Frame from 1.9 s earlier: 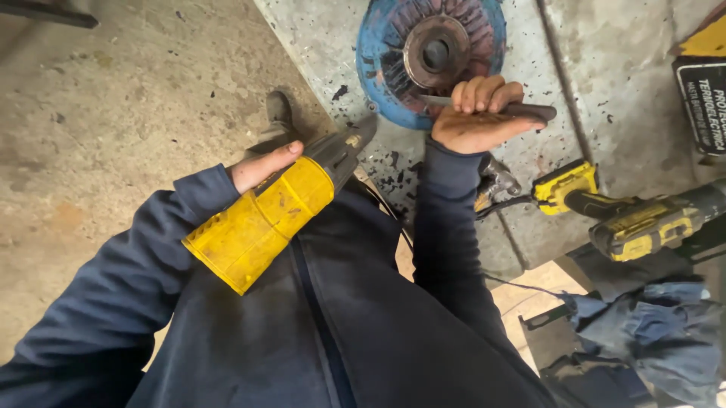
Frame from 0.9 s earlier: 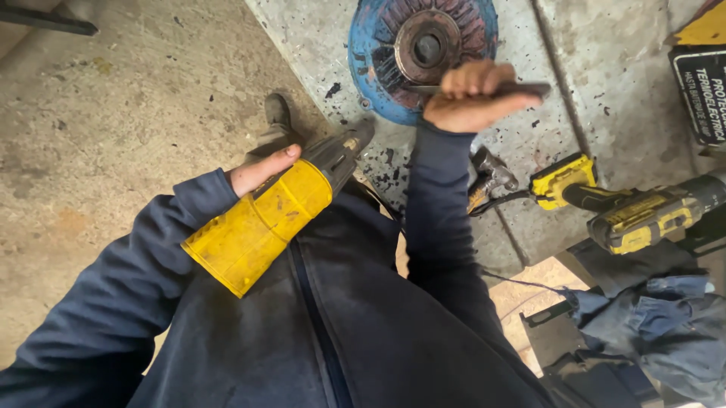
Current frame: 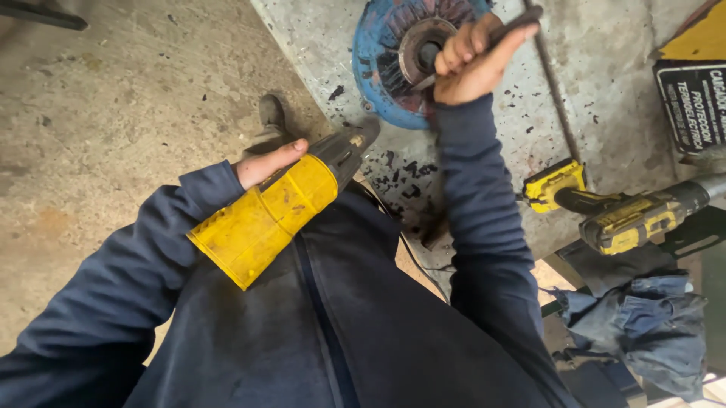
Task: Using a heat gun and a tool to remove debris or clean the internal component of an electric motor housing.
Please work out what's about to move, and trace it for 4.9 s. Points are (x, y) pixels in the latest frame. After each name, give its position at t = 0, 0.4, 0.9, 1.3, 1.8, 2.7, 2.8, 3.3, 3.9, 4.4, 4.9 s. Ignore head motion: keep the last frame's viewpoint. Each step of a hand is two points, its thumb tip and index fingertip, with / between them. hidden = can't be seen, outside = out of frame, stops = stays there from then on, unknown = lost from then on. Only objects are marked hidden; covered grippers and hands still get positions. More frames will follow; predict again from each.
yellow heat gun: (284, 202) (284, 205) (277, 212) (304, 194) (319, 178) (282, 181) (277, 183) (269, 175) stops
dark-handled scraping knife: (479, 48) (400, 122) (395, 113) (417, 49) (479, 54) (427, 148) (429, 144) (448, 152) (446, 139) (441, 141) (431, 137)
left hand: (301, 142)/(329, 166) (302, 145)/(327, 172) (290, 155)/(318, 177) (319, 136)/(342, 160) (337, 122)/(355, 154) (299, 124)/(323, 148) (298, 129)/(320, 153) (290, 120)/(313, 156) (283, 122)/(314, 163) (280, 123)/(316, 154) (279, 122)/(316, 145)
right hand: (539, 33)/(484, 49) (417, 155)/(392, 105) (396, 141)/(390, 122) (446, 85)/(431, 63) (497, 50)/(470, 67) (414, 132)/(431, 148) (420, 126)/(434, 147) (445, 141)/(446, 152) (441, 126)/(449, 146) (444, 125)/(447, 147) (430, 123)/(440, 141)

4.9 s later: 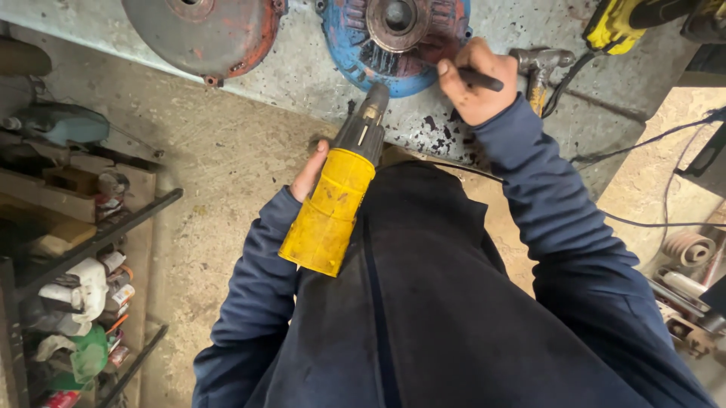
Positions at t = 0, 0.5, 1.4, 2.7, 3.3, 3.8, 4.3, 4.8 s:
yellow heat gun: (339, 187) (338, 186) (340, 187) (336, 186) (339, 183) (337, 182) (330, 178) (324, 174)
dark-handled scraping knife: (456, 71) (463, 68) (455, 85) (407, 115) (418, 128) (413, 120) (428, 114) (437, 111)
left hand: (323, 139)/(364, 141) (321, 138)/(367, 152) (321, 139)/(365, 149) (317, 138)/(360, 159) (321, 135)/(365, 157) (324, 135)/(365, 160) (327, 130)/(359, 160) (324, 122)/(354, 164)
right hand: (447, 59)/(467, 69) (453, 56)/(470, 71) (436, 82)/(457, 85) (401, 126)/(410, 120) (410, 136)/(419, 134) (405, 136)/(412, 131) (416, 125)/(424, 123) (424, 121)/(434, 126)

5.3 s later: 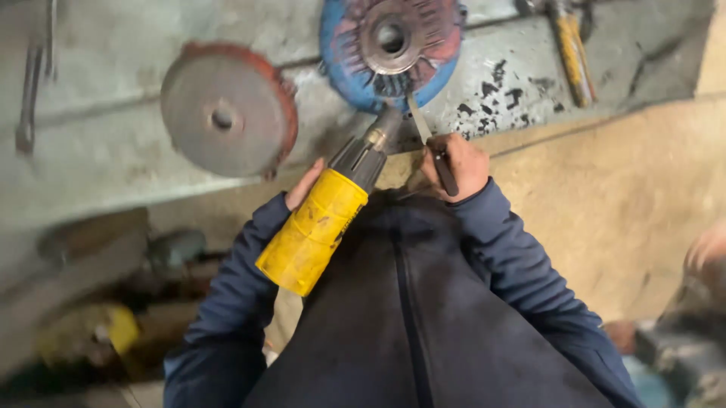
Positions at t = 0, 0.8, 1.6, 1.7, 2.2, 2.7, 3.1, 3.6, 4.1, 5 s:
yellow heat gun: (331, 204) (282, 169) (291, 180) (293, 183) (295, 183) (305, 181) (308, 179) (325, 186) (328, 171) (331, 167)
dark-handled scraping knife: (429, 143) (407, 140) (392, 143) (400, 140) (409, 140) (426, 148) (438, 153) (448, 147) (425, 146) (436, 145)
left hand: (322, 160)/(358, 180) (282, 112)/(320, 163) (284, 130)/(323, 165) (287, 133)/(324, 164) (288, 133)/(329, 167) (302, 134)/(331, 168) (303, 130)/(329, 164) (318, 141)/(340, 176) (326, 116)/(358, 151) (335, 118)/(360, 155)
right hand: (426, 158)/(433, 151) (401, 156)/(403, 152) (390, 154)/(395, 143) (390, 151)/(394, 145) (410, 144)/(413, 143) (425, 151)/(428, 151) (449, 157)/(450, 149) (454, 152)/(453, 146) (414, 154)/(426, 152) (423, 155)/(438, 151)

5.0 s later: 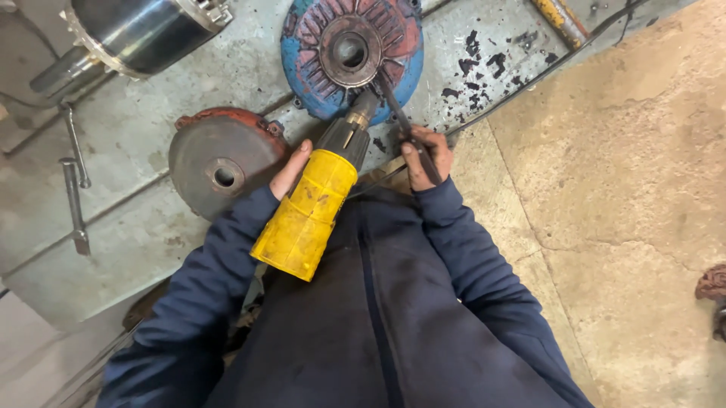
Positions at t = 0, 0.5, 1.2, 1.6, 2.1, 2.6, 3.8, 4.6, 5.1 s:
yellow heat gun: (320, 188) (323, 187) (329, 226) (329, 208) (303, 198) (286, 187) (270, 186) (276, 191) (274, 194)
dark-handled scraping knife: (410, 131) (476, 121) (499, 87) (388, 119) (357, 131) (348, 131) (344, 119) (352, 114) (374, 116)
left hand: (306, 142)/(343, 169) (313, 137)/(350, 173) (330, 177)/(358, 194) (305, 170)/(351, 180) (283, 154)/(327, 172) (273, 141)/(312, 170) (257, 139)/(300, 172) (266, 143)/(303, 176) (266, 144)/(306, 182)
right hand: (402, 146)/(414, 137) (482, 130)/(482, 124) (543, 78)/(509, 79) (413, 175)/(390, 122) (376, 168)/(361, 130) (359, 163)/(347, 127) (345, 163)/(336, 125) (354, 131)/(359, 111) (383, 128)/(382, 119)

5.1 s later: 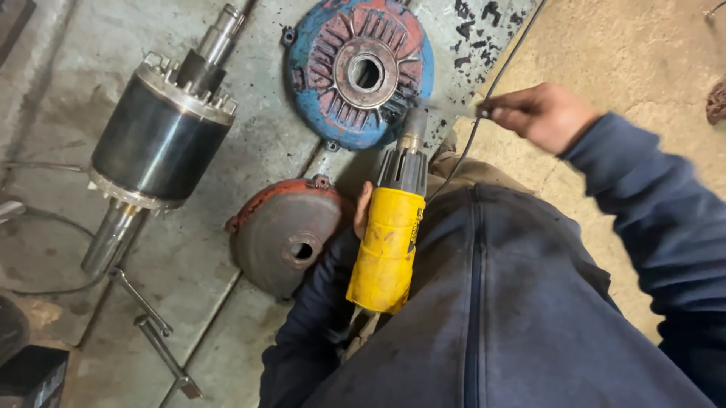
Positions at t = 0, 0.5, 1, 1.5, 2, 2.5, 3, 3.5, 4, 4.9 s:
dark-handled scraping knife: (479, 111) (470, 122) (460, 113) (470, 103) (466, 118) (461, 107) (466, 98) (471, 119) (504, 87) (464, 122)
right hand: (498, 119)/(486, 110) (486, 137)/(476, 115) (481, 122)/(465, 95) (483, 124)/(472, 99) (485, 125)/(479, 104) (470, 125)/(466, 104) (480, 117)/(470, 101) (485, 128)/(465, 123) (508, 113)/(507, 90) (482, 143)/(466, 121)

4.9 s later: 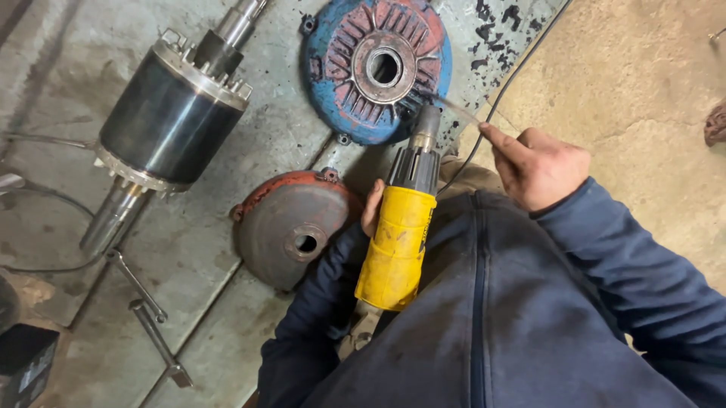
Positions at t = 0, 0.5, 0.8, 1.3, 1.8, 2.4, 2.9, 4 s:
dark-handled scraping knife: (480, 125) (477, 120) (470, 120) (477, 120) (480, 95) (486, 103) (457, 82) (474, 74)
right hand: (496, 147)/(481, 124) (489, 150)/(474, 125) (484, 155)/(468, 126) (488, 154)/(473, 127) (501, 114)/(482, 100) (499, 124)/(481, 109) (486, 83)/(467, 67) (514, 76)/(478, 68)

